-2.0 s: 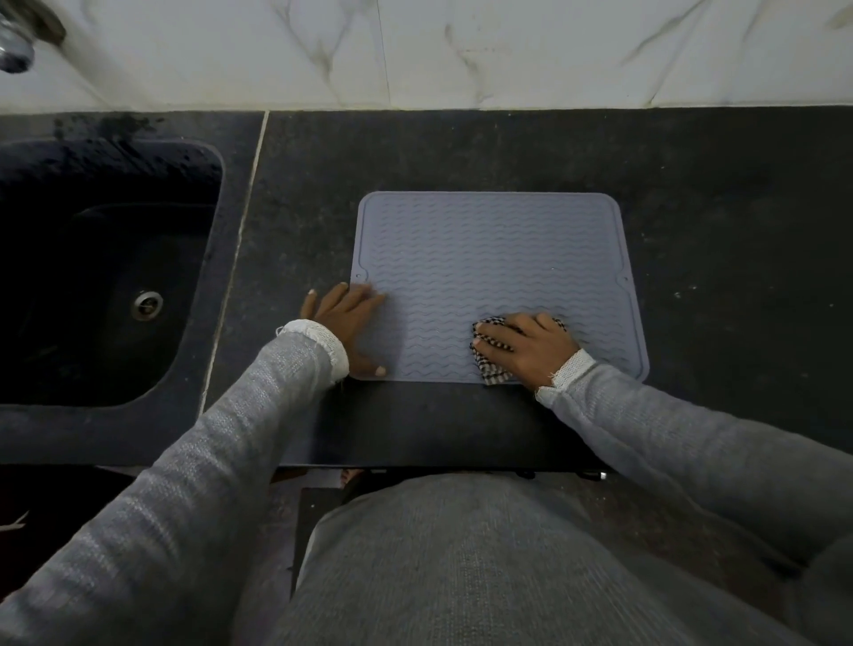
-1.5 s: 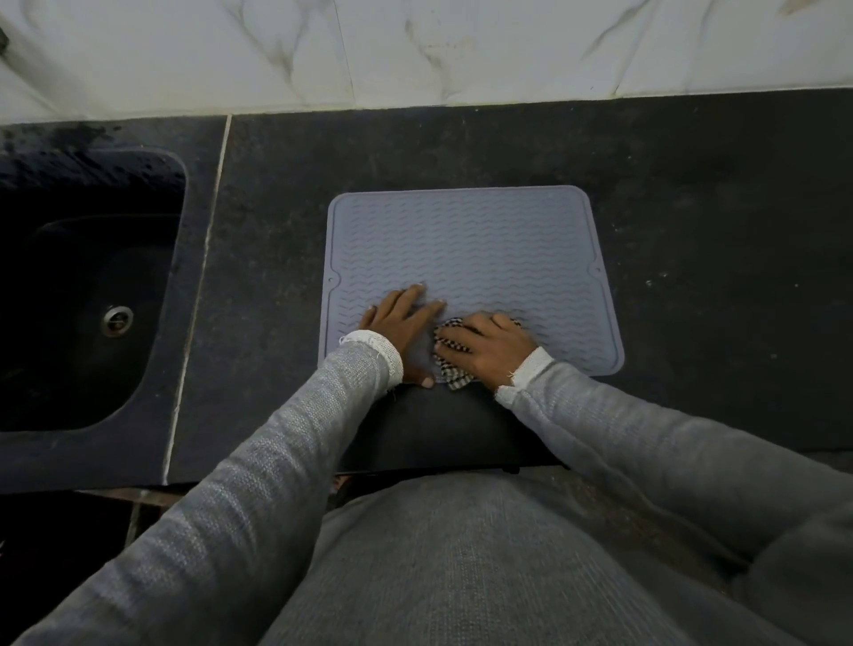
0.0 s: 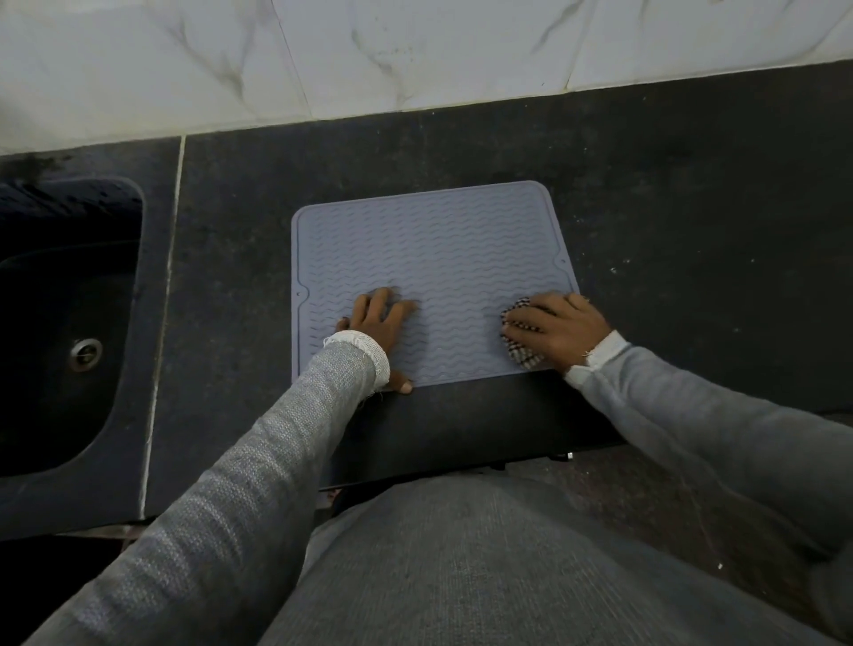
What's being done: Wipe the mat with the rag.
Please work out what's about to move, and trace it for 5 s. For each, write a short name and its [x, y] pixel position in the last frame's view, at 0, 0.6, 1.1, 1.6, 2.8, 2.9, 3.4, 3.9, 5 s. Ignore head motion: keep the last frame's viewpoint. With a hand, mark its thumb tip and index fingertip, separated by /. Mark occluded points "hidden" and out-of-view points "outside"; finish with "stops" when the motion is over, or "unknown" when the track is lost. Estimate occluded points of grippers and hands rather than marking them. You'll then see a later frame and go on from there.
black-and-white checkered rag: [526, 334] [531, 334] [546, 340] [545, 339] [528, 327] [518, 333] [542, 326] [587, 329] [527, 202]
left hand: [405, 389]/[410, 302] [404, 388]/[410, 303] [404, 388]/[411, 303] [405, 388]/[410, 303] [490, 365]/[497, 275] [487, 373]/[499, 284] [486, 374]/[501, 285] [484, 373]/[500, 284] [510, 288]/[509, 199]
right hand: [529, 337]/[515, 338] [536, 339]/[520, 338] [553, 342]/[534, 342] [554, 340]/[534, 340] [540, 359]/[518, 338] [529, 366]/[512, 350] [557, 359]/[533, 337] [604, 360]/[575, 329] [529, 210]/[524, 188]

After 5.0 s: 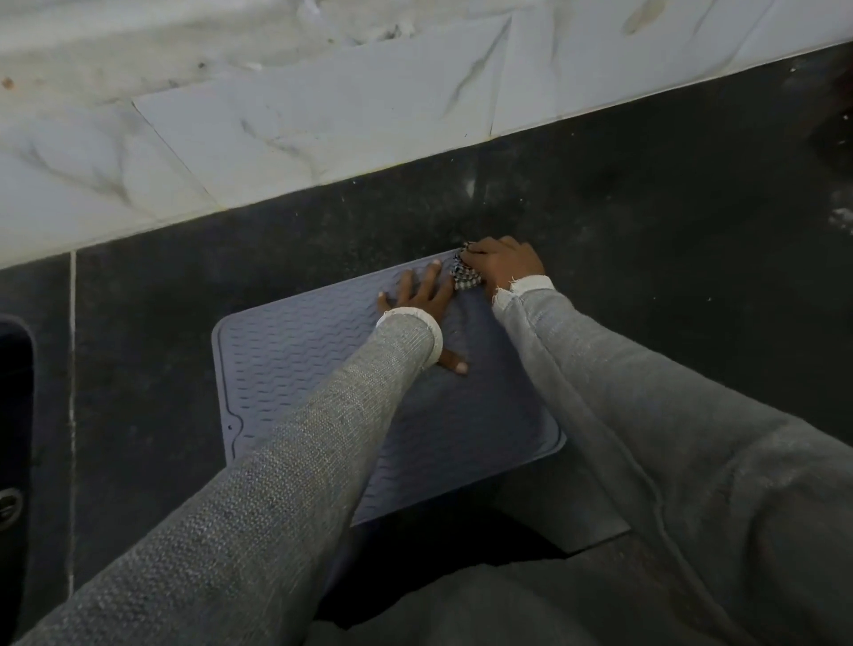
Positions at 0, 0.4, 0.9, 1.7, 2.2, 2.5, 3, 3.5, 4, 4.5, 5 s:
black-and-white checkered rag: [469, 270] [494, 315] [515, 356] [544, 426] [512, 393] [548, 457] [545, 450] [380, 395] [255, 363] [225, 347] [225, 368]
left hand: [466, 373]/[449, 270] [466, 372]/[452, 271] [464, 372]/[452, 272] [464, 373]/[451, 274] [464, 373]/[451, 274] [463, 372]/[450, 274] [450, 361]/[425, 286] [243, 390]/[213, 335] [217, 409]/[168, 326] [231, 409]/[181, 309] [235, 411]/[198, 309]
right hand: [472, 280]/[463, 254] [499, 319]/[482, 293] [520, 373]/[501, 336] [566, 470]/[542, 424] [518, 407]/[501, 371] [569, 496]/[541, 451] [567, 465]/[536, 425] [405, 407]/[372, 382] [277, 371]/[240, 348] [236, 359]/[210, 331] [221, 372]/[217, 352]

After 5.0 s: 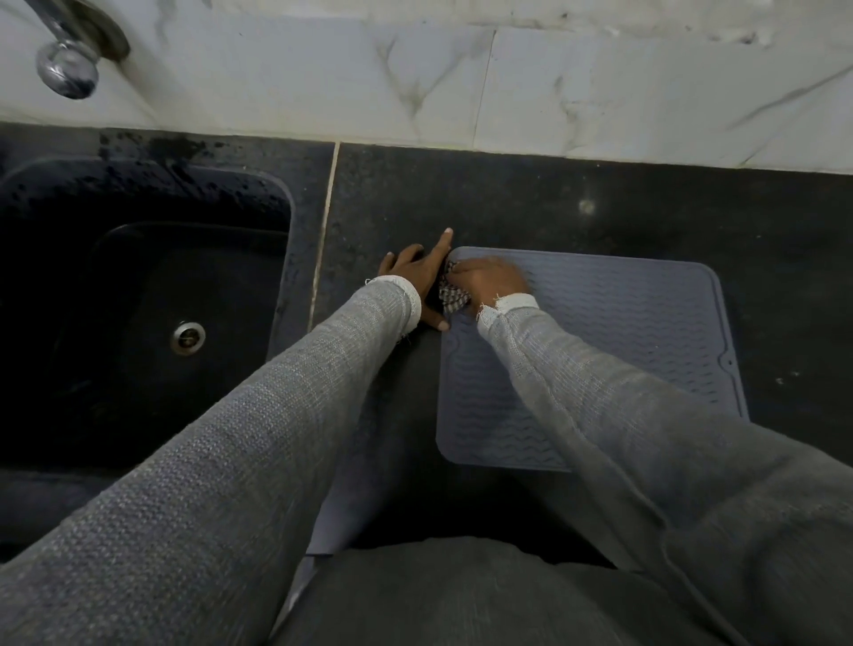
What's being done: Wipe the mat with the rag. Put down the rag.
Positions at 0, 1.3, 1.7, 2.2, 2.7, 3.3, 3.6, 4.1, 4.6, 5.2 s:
black-and-white checkered rag: [454, 292] [461, 420] [452, 400] [459, 397] [464, 454] [497, 472] [496, 450] [403, 357] [207, 296] [15, 205]
left hand: [447, 332]/[447, 232] [448, 327]/[454, 249] [447, 325]/[453, 248] [447, 325]/[452, 249] [445, 325]/[457, 253] [444, 322]/[456, 253] [429, 331]/[419, 273] [309, 400]/[261, 354] [145, 388]/[75, 346] outside
right hand: [455, 295]/[447, 276] [459, 455]/[449, 409] [457, 434]/[449, 392] [463, 418]/[452, 385] [485, 478]/[460, 445] [513, 497]/[485, 472] [510, 460]/[488, 436] [444, 345]/[387, 334] [231, 288]/[180, 284] [15, 200]/[12, 189]

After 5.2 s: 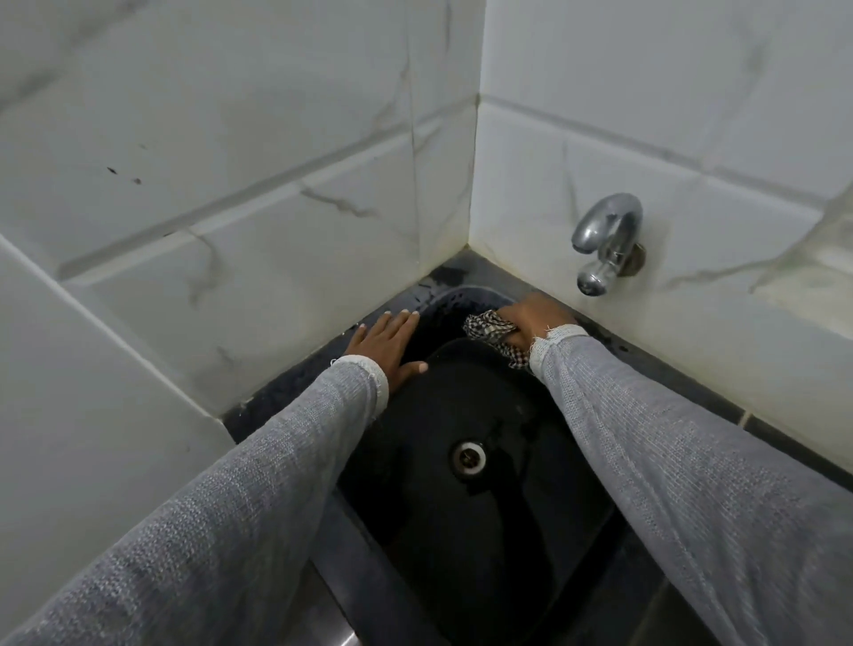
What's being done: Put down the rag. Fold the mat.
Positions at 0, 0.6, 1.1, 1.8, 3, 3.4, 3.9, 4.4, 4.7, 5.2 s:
black-and-white checkered rag: [493, 333] [465, 271] [445, 266] [455, 269] stops
left hand: [424, 361]/[415, 309] [430, 321]/[422, 281] [430, 326]/[425, 285] [438, 335]/[431, 293] outside outside outside outside outside outside
right hand: [504, 335]/[502, 324] [481, 277]/[472, 266] [463, 278]/[449, 258] [451, 294]/[459, 253] outside outside outside outside outside outside

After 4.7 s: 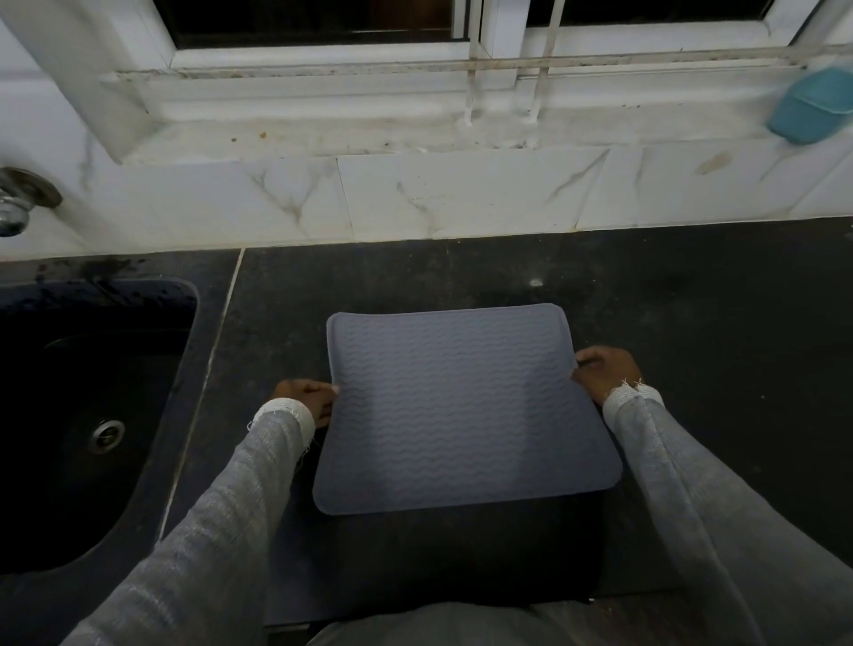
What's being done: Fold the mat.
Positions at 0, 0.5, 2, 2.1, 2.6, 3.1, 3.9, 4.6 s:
gray silicone mat: [458, 406] [457, 404] [317, 342] [287, 345] [230, 372] [229, 385] [259, 399] [288, 404]
left hand: [338, 394]/[336, 396] [443, 341]/[444, 342] [245, 284]/[259, 272] [211, 293]/[226, 283] [168, 330]/[184, 323] [185, 321]/[200, 319] [229, 371]/[220, 331] [237, 476]/[208, 405]
right hand: [575, 376]/[569, 364] [456, 345]/[459, 331] [317, 291]/[293, 280] [285, 295]/[258, 285] [235, 325]/[213, 324] [247, 358]/[247, 367] [250, 491]/[261, 492] [345, 429]/[354, 392]

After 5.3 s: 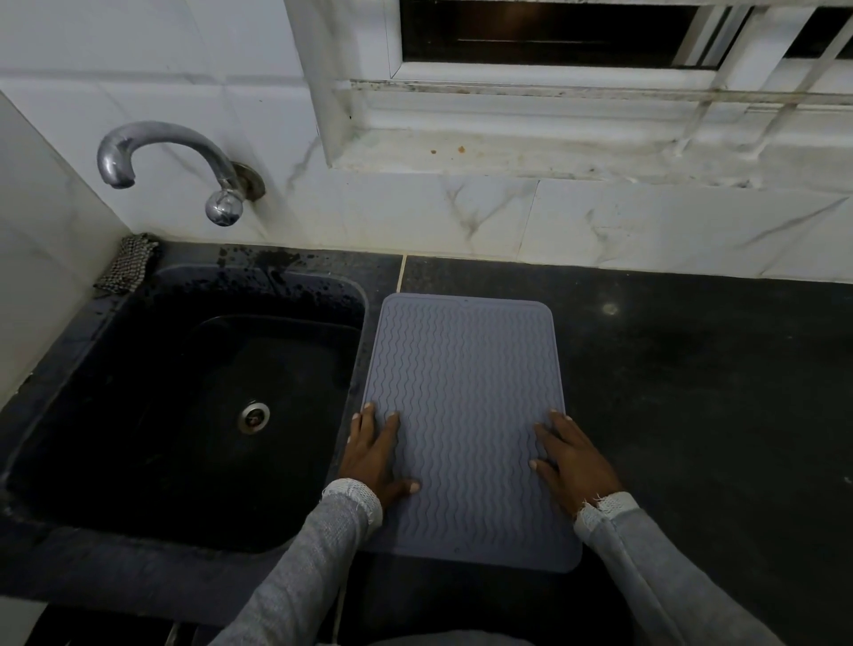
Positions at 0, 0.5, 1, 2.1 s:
left hand: [418, 481]/[392, 406] [433, 484]/[413, 405] [439, 513]/[436, 420] [439, 514]/[436, 422]
right hand: [531, 454]/[536, 417] [527, 452]/[535, 409] [516, 466]/[518, 410] [516, 468]/[519, 414]

